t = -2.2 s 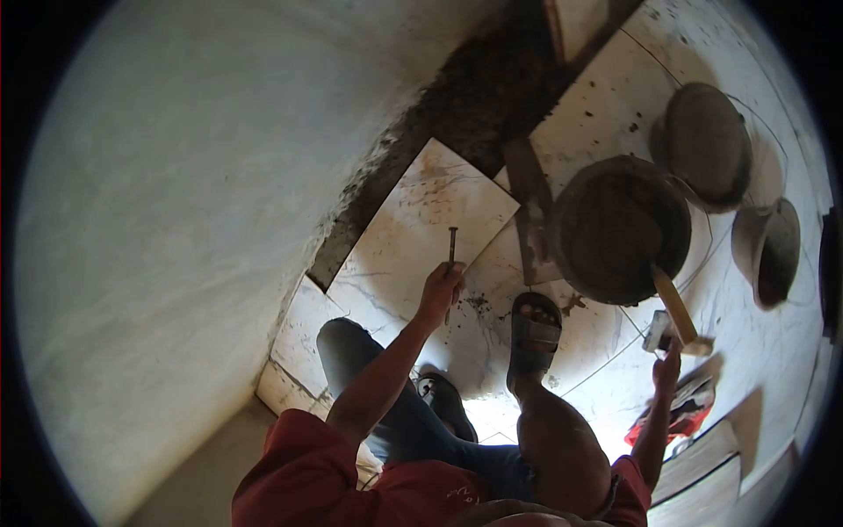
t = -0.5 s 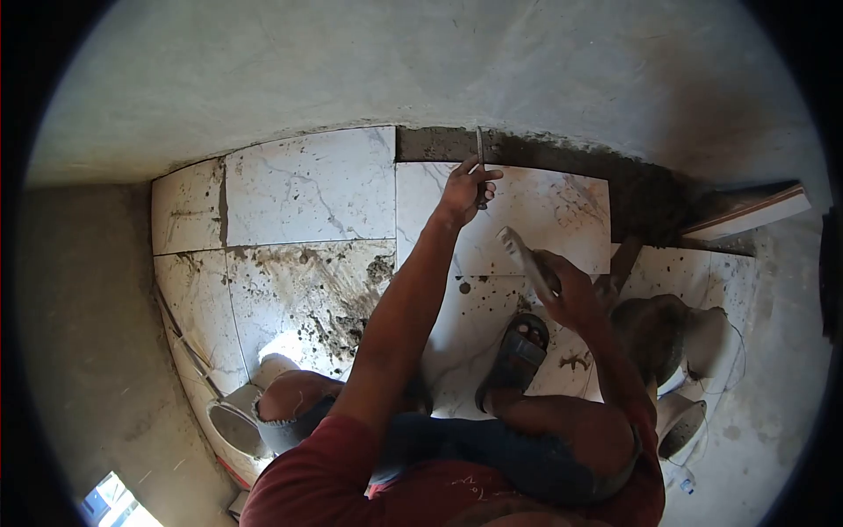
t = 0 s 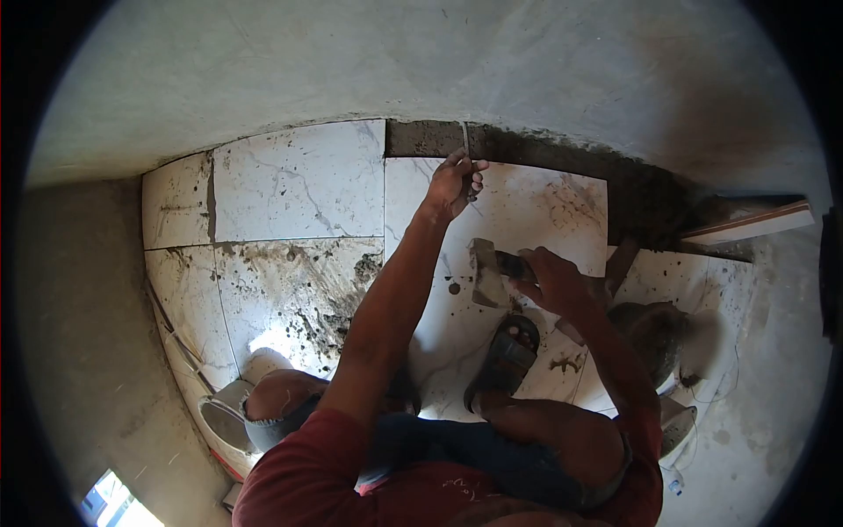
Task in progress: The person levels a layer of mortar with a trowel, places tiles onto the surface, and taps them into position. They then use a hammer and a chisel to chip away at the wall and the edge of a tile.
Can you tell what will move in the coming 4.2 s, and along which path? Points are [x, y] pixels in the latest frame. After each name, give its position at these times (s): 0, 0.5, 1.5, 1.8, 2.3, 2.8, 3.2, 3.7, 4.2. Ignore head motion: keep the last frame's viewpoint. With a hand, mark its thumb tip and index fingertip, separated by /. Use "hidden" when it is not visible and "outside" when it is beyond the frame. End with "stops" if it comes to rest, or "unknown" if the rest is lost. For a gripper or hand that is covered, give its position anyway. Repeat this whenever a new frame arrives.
thin metal chisel: [468, 159] [467, 152] [490, 159] [493, 160] [497, 149] [514, 161] [504, 156] [516, 164] [512, 163]
wooden-handled hatchet hammer: [511, 267] [503, 212] [532, 261] [522, 278] [525, 211] [545, 253] [551, 214] [548, 265] [535, 246]
left hand: [467, 154]/[468, 145] [462, 138]/[469, 140] [489, 154]/[493, 147] [490, 153]/[496, 146] [494, 141]/[506, 144] [515, 156]/[520, 152] [502, 149]/[509, 146] [513, 167]/[516, 157] [510, 162]/[514, 153]
right hand: [520, 281]/[524, 252] [515, 219]/[519, 200] [531, 272]/[541, 247] [526, 276]/[524, 251] [534, 229]/[540, 208] [543, 266]/[551, 238] [555, 238]/[562, 212] [546, 278]/[553, 248] [538, 256]/[540, 231]

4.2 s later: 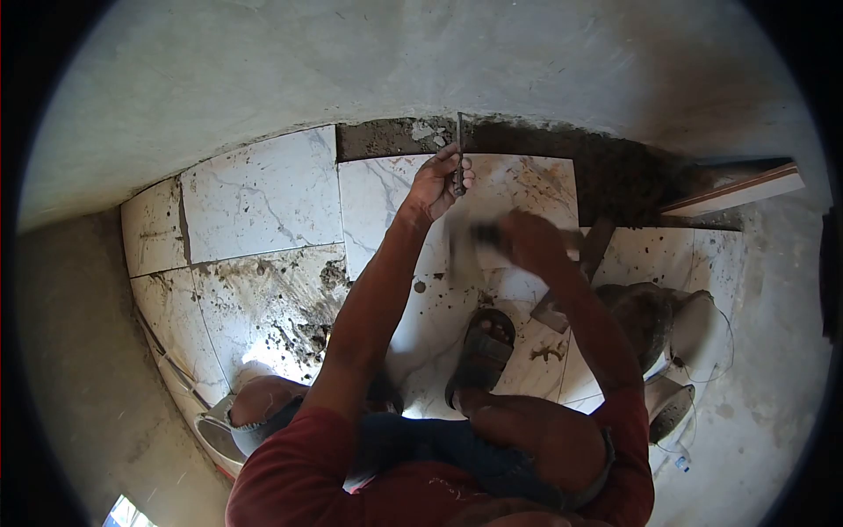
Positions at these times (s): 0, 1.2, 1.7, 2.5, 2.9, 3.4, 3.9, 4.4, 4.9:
wooden-handled hatchet hammer: [490, 237] [494, 261] [479, 298] [477, 278] [499, 220] [492, 287] [502, 208] [505, 197] [559, 233]
left hand: [457, 153]/[462, 142] [453, 158]/[460, 147] [451, 158]/[459, 145] [453, 158]/[455, 144] [456, 152]/[460, 140] [458, 141]/[467, 131] [461, 137]/[466, 129] [465, 132]/[473, 133] [474, 114]/[475, 107]
right hand: [496, 248]/[494, 221] [498, 267]/[501, 245] [488, 285]/[487, 272] [490, 263]/[493, 258] [512, 224]/[517, 217] [495, 268]/[497, 258] [510, 228]/[520, 217] [505, 212]/[516, 201] [530, 234]/[537, 236]

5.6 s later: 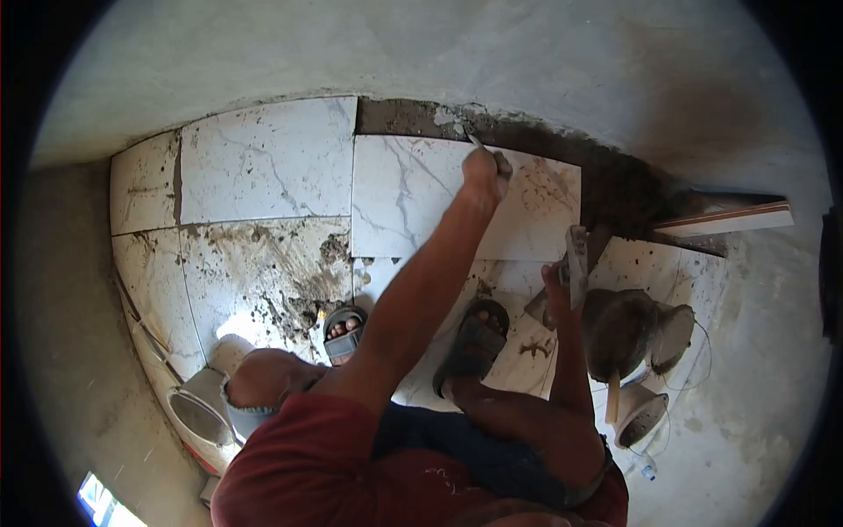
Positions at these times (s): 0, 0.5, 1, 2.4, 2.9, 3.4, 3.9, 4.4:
thin metal chisel: [485, 150] [505, 148] [502, 151] [503, 153] [509, 157] stops
wooden-handled hatchet hammer: [573, 267] [554, 266] [520, 273] [536, 221] [522, 268] [529, 295] [538, 245] [540, 259]
left hand: [486, 141]/[485, 136] [506, 149]/[507, 142] [501, 144]/[504, 137] [506, 151]/[503, 143] [510, 154]/[510, 144] stops
right hand: [546, 262]/[555, 265] [535, 265]/[542, 266] [519, 271]/[529, 255] [544, 244]/[546, 235] [541, 263]/[543, 252] [549, 264]/[548, 258] [558, 243]/[563, 237] [551, 239]/[552, 231]

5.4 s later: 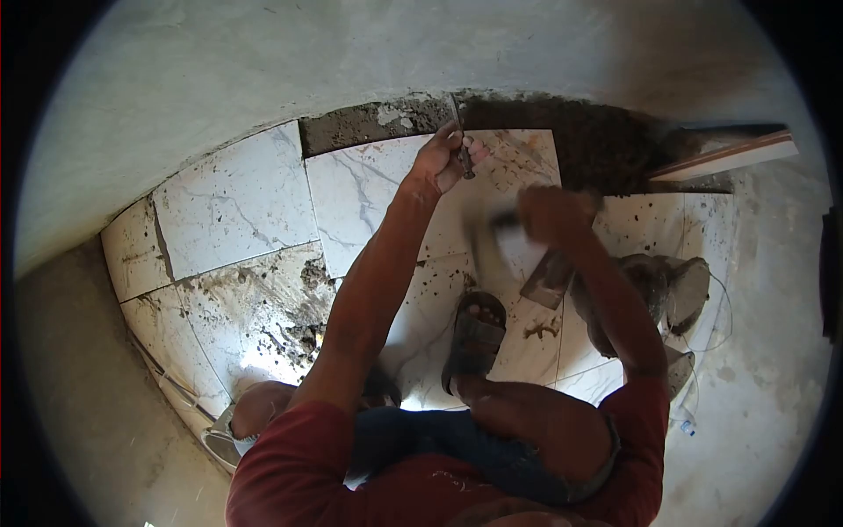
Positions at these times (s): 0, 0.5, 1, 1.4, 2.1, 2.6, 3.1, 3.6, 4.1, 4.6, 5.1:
thin metal chisel: [461, 136] [461, 122] [464, 133] [473, 135] [493, 128] [499, 120] [494, 126] [494, 122] [497, 120] stops
wooden-handled hatchet hammer: [507, 221] [510, 235] [545, 234] [563, 216] [545, 208] [561, 188] [571, 215] [552, 182] [558, 193] [565, 183] [543, 171]
left hand: [458, 131]/[459, 116] [456, 111]/[465, 110] [461, 123]/[471, 116] [478, 133]/[479, 123] [496, 120]/[489, 113] [501, 111]/[497, 110] [496, 117]/[494, 115] [496, 111]/[501, 111] [497, 111]/[502, 109] stops
right hand: [528, 219]/[530, 211] [528, 230]/[525, 217] [513, 220]/[530, 212] [541, 215]/[540, 209] [540, 205]/[530, 199] [553, 189]/[543, 185] [564, 202]/[554, 193] [543, 186]/[531, 185] [546, 191]/[539, 186] [553, 184]/[542, 183] [564, 179]/[551, 177]

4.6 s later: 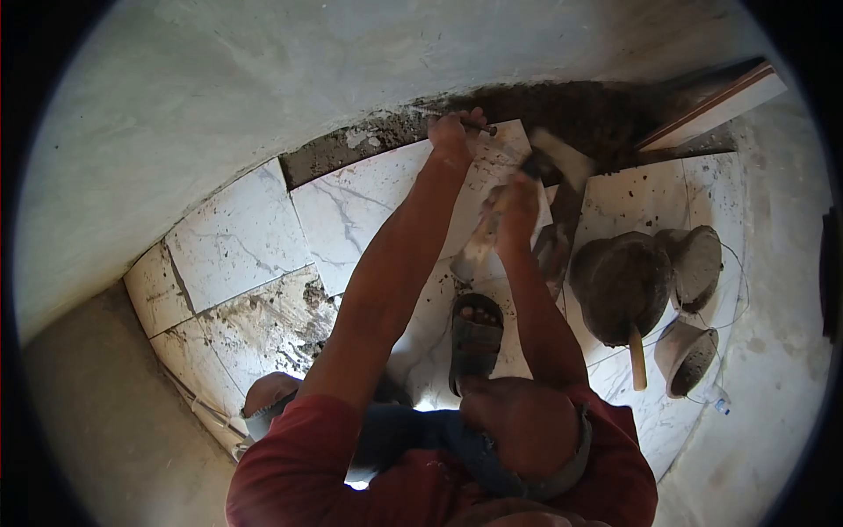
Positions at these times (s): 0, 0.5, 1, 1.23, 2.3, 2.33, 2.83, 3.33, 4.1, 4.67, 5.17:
thin metal chisel: [456, 120] [455, 117] [454, 117] [455, 118] hidden hidden [433, 148] [438, 148] [450, 138] stops
wooden-handled hatchet hammer: [528, 173] [504, 165] [521, 162] [519, 165] [565, 214] [565, 218] [522, 236] [518, 238] [504, 221] [531, 220] [488, 189]
left hand: [456, 112]/[461, 109] [453, 107]/[462, 103] [452, 111]/[461, 109] [453, 110]/[463, 108] [465, 90]/[466, 86] [465, 92]/[466, 87] [443, 146]/[444, 141] [446, 150]/[448, 140] [457, 140]/[456, 128] [460, 139]/[456, 128] [463, 134]/[459, 126]
right hand: [515, 175]/[505, 176] [526, 168]/[514, 169] [501, 159]/[497, 160] [506, 166]/[498, 170] [558, 229]/[557, 235] [558, 234]/[557, 239] [514, 250]/[518, 248] [507, 245]/[502, 250] [482, 219]/[482, 217] [516, 215]/[504, 214] [503, 200]/[500, 199]

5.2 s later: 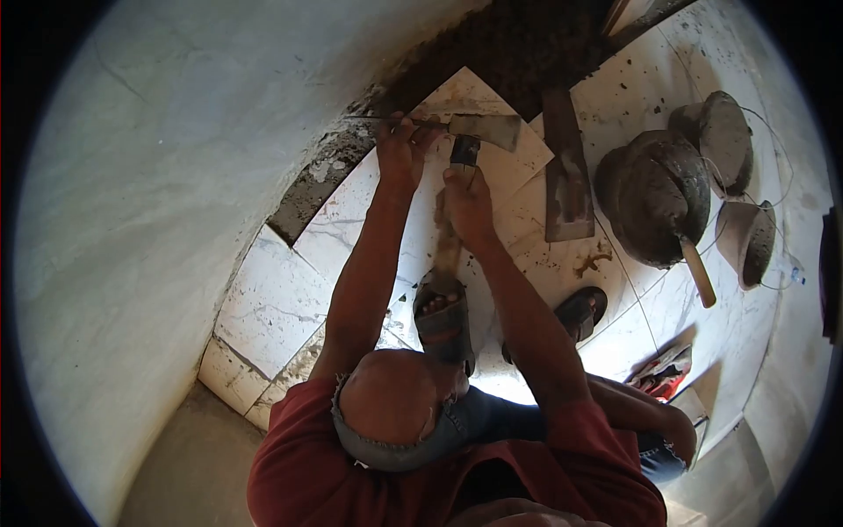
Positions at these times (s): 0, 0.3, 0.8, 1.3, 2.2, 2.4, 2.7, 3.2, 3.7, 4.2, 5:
thin metal chisel: [399, 121] [401, 118] [400, 116] [385, 112] [374, 117] [371, 113] [377, 119] [354, 172] [421, 231] [491, 193] [469, 208]
wooden-handled hatchet hammer: [462, 159] [470, 153] [511, 156] [440, 145] [454, 168] [432, 143] [424, 143] [464, 204] [444, 241] [518, 212] [494, 219]
broken plaster chips: [324, 167] [324, 167] [324, 167] [324, 167] [324, 167] [324, 167] [324, 167] [324, 167] [324, 167] [327, 153] [336, 146]
left hand: [409, 117]/[402, 109] [406, 114]/[401, 107] [395, 110]/[398, 108] [382, 109]/[387, 104] [354, 102]/[358, 92] [355, 106]/[362, 92] [361, 113]/[365, 104] [356, 164]/[369, 168] [426, 248]/[443, 236] [361, 154]/[329, 139] [344, 151]/[325, 136]
right hand: [483, 164]/[481, 163] [469, 163]/[469, 162] [466, 164]/[465, 166] [430, 164]/[435, 162] [421, 187]/[435, 171] [408, 176]/[425, 156] [412, 169]/[425, 164] [450, 224]/[457, 216] [434, 261]/[441, 243] [492, 234]/[503, 224] [477, 241]/[488, 231]

